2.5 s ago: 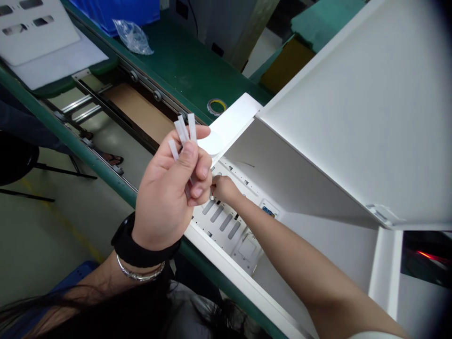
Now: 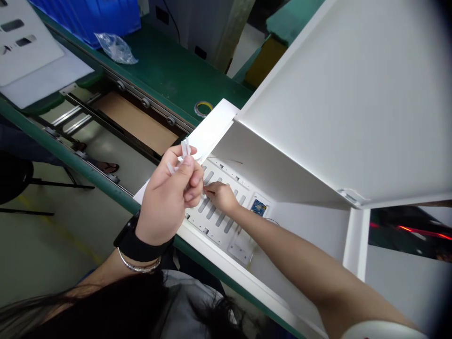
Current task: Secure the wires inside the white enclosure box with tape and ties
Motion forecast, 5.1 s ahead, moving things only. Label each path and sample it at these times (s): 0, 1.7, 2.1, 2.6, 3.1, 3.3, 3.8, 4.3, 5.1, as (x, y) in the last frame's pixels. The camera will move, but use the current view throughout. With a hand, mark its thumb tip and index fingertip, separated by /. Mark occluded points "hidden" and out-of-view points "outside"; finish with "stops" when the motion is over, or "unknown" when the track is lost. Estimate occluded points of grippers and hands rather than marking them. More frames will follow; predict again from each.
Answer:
bunch of white tape strips: (184, 153) (181, 148) (181, 147) (183, 149) (191, 154) (193, 154) (205, 181) (210, 186) (199, 162)
thin red and black wire: hidden (202, 168) (202, 170) (202, 169) (201, 167) (201, 166) (211, 167) stops
left hand: (194, 153)/(198, 155) (190, 150)/(192, 154) (190, 150)/(193, 154) (194, 152)/(196, 155) (203, 154)/(206, 157) (204, 156)/(210, 160) (233, 184)/(223, 196) (239, 190)/(229, 202) (214, 168)/(219, 162)
right hand: (207, 191)/(202, 192) (199, 184)/(198, 185) (202, 188)/(204, 194) (202, 188)/(207, 192) (198, 184)/(195, 183) (196, 185)/(193, 184) (243, 171)/(236, 167) (250, 196)/(247, 196) (228, 193)/(221, 192)

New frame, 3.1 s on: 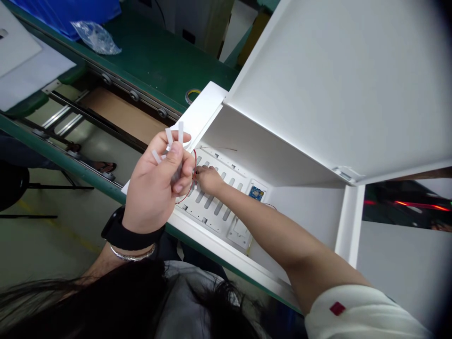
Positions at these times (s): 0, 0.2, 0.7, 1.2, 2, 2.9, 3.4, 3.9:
bunch of white tape strips: (172, 139) (174, 140) (191, 168) (197, 173) (184, 149) stops
left hand: (184, 139)/(188, 142) (186, 141)/(192, 144) (219, 169)/(212, 182) (226, 175)/(218, 187) (199, 153)/(204, 148) (199, 156)/(200, 154) (201, 155)/(200, 156) (202, 157)/(201, 158)
right hand: (194, 176)/(191, 175) (192, 177)/(189, 176) (233, 156)/(227, 154) (237, 179)/(234, 179) (224, 182)/(217, 182) (215, 186)/(210, 186) (216, 186)/(210, 186) (216, 186)/(208, 183)

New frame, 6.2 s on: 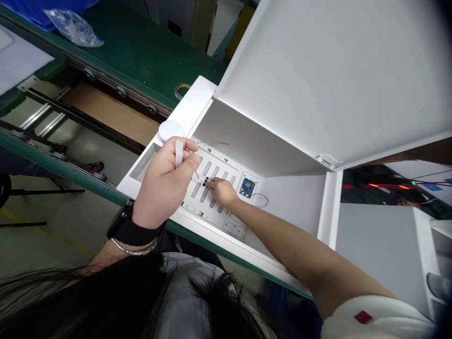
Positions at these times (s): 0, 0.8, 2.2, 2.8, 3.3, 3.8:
bunch of white tape strips: (179, 153) (181, 153) (202, 172) (191, 156) stops
left hand: (197, 158)/(197, 151) (199, 157)/(197, 154) (216, 173)/(204, 187) (208, 155)/(206, 158) (209, 159)/(207, 160) (211, 160)/(209, 161)
right hand: (211, 185)/(205, 185) (205, 183)/(202, 183) (224, 169)/(219, 174) (234, 185)/(228, 185) (232, 192)/(224, 189) (230, 192)/(222, 190)

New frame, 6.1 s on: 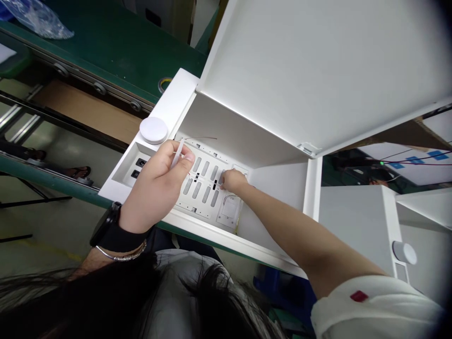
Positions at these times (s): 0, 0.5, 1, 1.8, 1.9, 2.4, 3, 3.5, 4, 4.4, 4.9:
bunch of white tape strips: (178, 153) (177, 154) (183, 152) (195, 163) (195, 164) (190, 148) (189, 151) (191, 151) stops
left hand: (193, 154)/(191, 160) (193, 157)/(190, 161) (190, 158)/(197, 154) (196, 165)/(195, 177) (198, 166)/(198, 176) (189, 154)/(195, 158) (189, 156)/(195, 160) (191, 156)/(196, 162) stops
right hand: (224, 189)/(224, 183) (226, 186)/(224, 186) (224, 189)/(228, 180) (213, 168)/(215, 168) (208, 175)/(212, 175) (222, 183)/(216, 183) (217, 188)/(211, 188) (213, 184)/(211, 185) (221, 188)/(229, 186) (218, 188)/(222, 185) (217, 190)/(220, 187)

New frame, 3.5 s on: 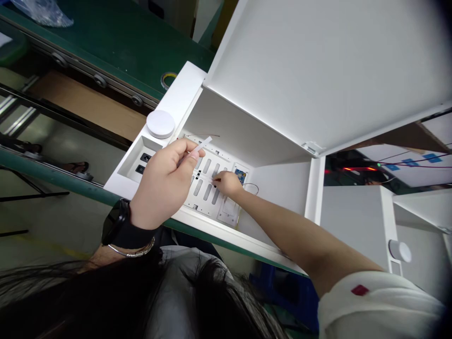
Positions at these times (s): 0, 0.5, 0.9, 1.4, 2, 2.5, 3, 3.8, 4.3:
right hand: (215, 182)/(213, 182) (223, 186)/(230, 184) (220, 186)/(224, 183) (218, 188)/(221, 185) (210, 182)/(216, 180) (221, 188)/(228, 181) (223, 189)/(229, 180) (221, 189)/(229, 180) (214, 186)/(221, 177)

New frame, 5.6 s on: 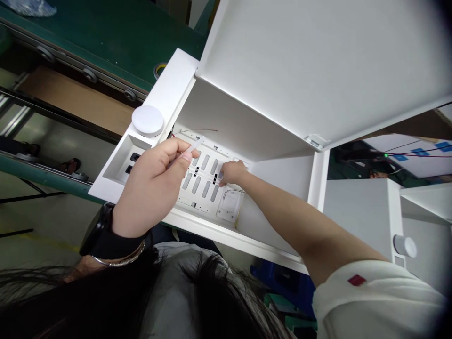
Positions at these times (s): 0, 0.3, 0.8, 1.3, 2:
right hand: (221, 186)/(226, 177) (221, 185)/(227, 177) (220, 185)/(224, 176) (211, 181)/(217, 174) (202, 178)/(213, 171)

